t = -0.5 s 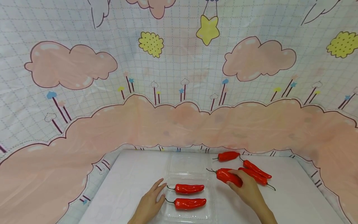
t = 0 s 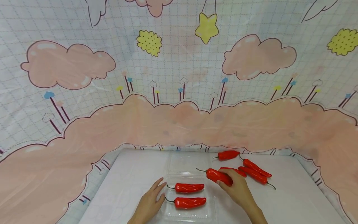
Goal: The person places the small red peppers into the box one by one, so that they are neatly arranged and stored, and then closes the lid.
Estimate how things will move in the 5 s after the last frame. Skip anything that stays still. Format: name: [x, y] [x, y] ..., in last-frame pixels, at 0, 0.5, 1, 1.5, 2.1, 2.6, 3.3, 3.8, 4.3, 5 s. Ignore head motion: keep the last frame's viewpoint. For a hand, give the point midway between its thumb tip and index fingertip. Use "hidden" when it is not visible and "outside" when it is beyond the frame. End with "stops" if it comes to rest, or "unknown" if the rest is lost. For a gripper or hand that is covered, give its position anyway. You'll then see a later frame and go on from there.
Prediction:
red chili pepper: [219, 177] [210, 179] [202, 183] [195, 187] [190, 189] [188, 191] [187, 193] [187, 195] [188, 198] [190, 198]
right hand: [214, 176] [205, 178] [197, 183] [191, 186] [186, 189] [183, 191] [182, 194] [182, 195] [182, 195] [183, 188]

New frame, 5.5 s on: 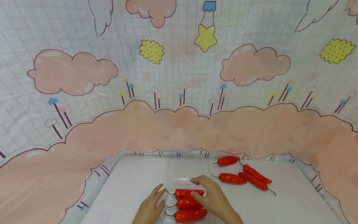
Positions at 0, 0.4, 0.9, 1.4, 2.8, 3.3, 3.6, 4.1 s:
right hand: [186, 187] [191, 182] [201, 176] [211, 173] [232, 174] [242, 176] [245, 177] [250, 178]

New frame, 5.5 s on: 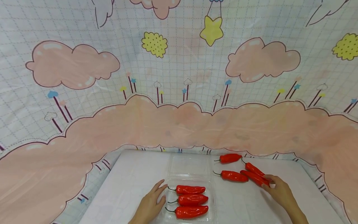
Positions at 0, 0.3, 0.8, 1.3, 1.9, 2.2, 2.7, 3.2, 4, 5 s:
red chili pepper: [256, 178] [256, 178] [255, 179] [255, 180] [256, 178] [257, 177] [258, 175] [258, 171] [255, 171] [244, 175]
right hand: [258, 181] [257, 182] [256, 184] [256, 187] [260, 182] [260, 179] [261, 175] [262, 169] [257, 165] [245, 166]

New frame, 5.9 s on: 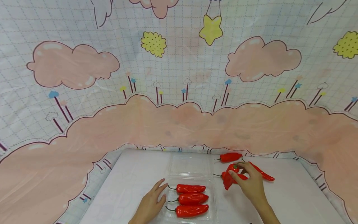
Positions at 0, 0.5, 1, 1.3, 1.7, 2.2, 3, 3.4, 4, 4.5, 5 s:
red chili pepper: [229, 176] [221, 176] [212, 177] [207, 178] [203, 179] [201, 180] [196, 183] [193, 186] [186, 189] [195, 193] [195, 193]
right hand: [228, 167] [218, 169] [208, 170] [203, 173] [197, 175] [192, 178] [186, 181] [182, 184] [175, 188] [178, 185] [181, 178]

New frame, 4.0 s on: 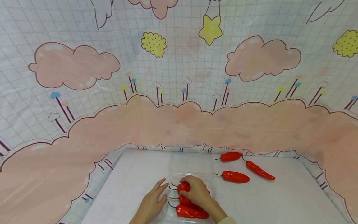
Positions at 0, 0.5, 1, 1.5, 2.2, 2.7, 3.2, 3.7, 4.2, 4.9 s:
red chili pepper: [187, 187] [196, 192] stops
right hand: [176, 187] [179, 184] [182, 177] [190, 170] [201, 167] [210, 165] [218, 166] [223, 168] [224, 172] [224, 176]

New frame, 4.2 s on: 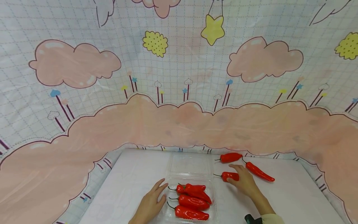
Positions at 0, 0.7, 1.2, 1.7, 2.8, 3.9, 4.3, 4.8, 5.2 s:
red chili pepper: [231, 177] [231, 177] [233, 179] [234, 177] [229, 178] [218, 185] [213, 187] [208, 190] [204, 194]
right hand: [224, 173] [224, 177] [226, 179] [227, 176] [221, 174] [208, 182] [203, 186] [198, 189] [195, 192]

